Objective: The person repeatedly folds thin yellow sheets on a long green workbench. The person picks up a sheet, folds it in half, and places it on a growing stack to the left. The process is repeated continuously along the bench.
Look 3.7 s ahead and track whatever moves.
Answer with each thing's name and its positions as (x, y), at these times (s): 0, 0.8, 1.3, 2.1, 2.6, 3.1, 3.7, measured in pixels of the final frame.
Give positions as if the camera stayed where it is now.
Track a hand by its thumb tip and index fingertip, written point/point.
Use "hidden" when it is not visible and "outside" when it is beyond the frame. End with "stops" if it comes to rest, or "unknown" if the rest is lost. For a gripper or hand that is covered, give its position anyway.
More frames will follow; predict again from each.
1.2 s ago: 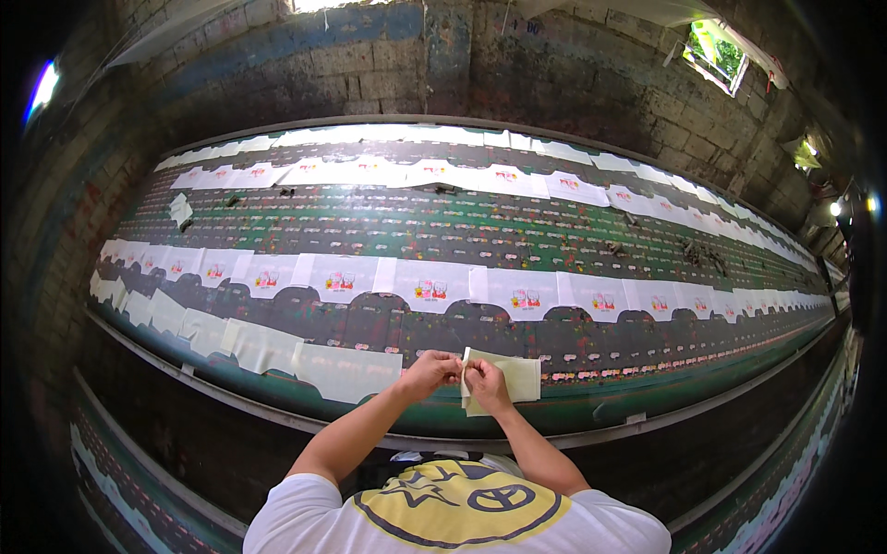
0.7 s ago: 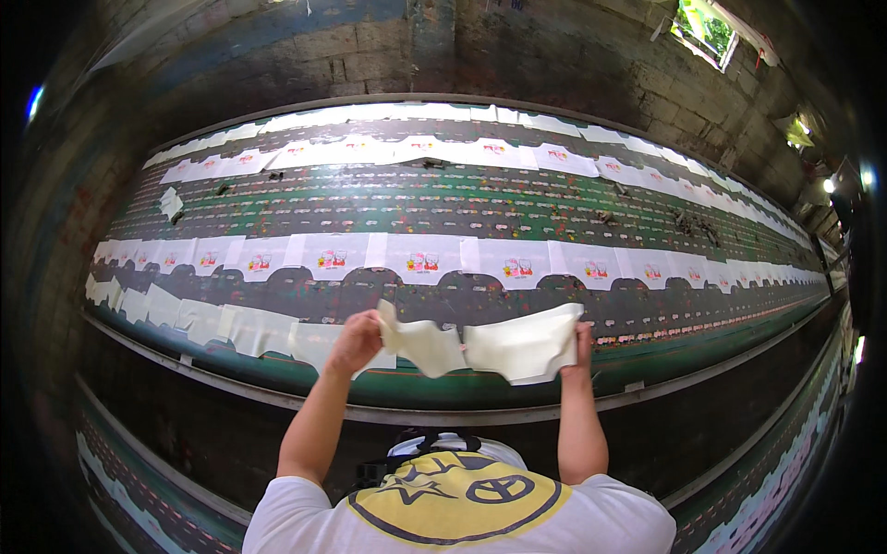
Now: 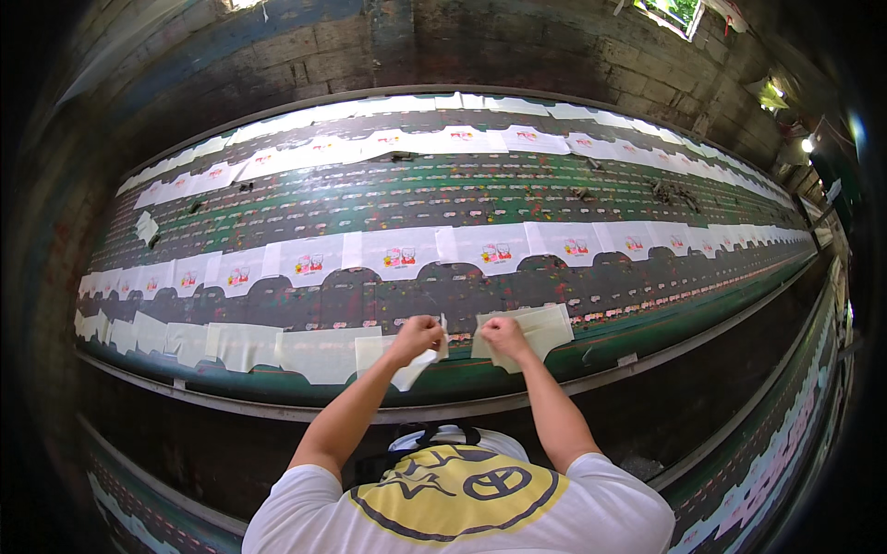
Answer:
pale yellow fabric sheet: (399, 356) (520, 335) (517, 335) (510, 335) stops
pale yellow fabric sheet: (527, 334) (606, 318) (679, 290) (608, 316) (602, 318) stops
left hand: (442, 329)/(442, 335) (520, 318)/(520, 319) (580, 325)/(578, 325) (561, 330)/(554, 333) (564, 316)/(558, 313) (560, 311)/(554, 311) (541, 343)/(532, 339)
right hand: (483, 331)/(484, 332) (644, 288)/(642, 284) (656, 273)/(654, 267) (592, 316)/(585, 313) (621, 310)/(615, 308) (617, 309)/(612, 308) (583, 319)/(577, 318)

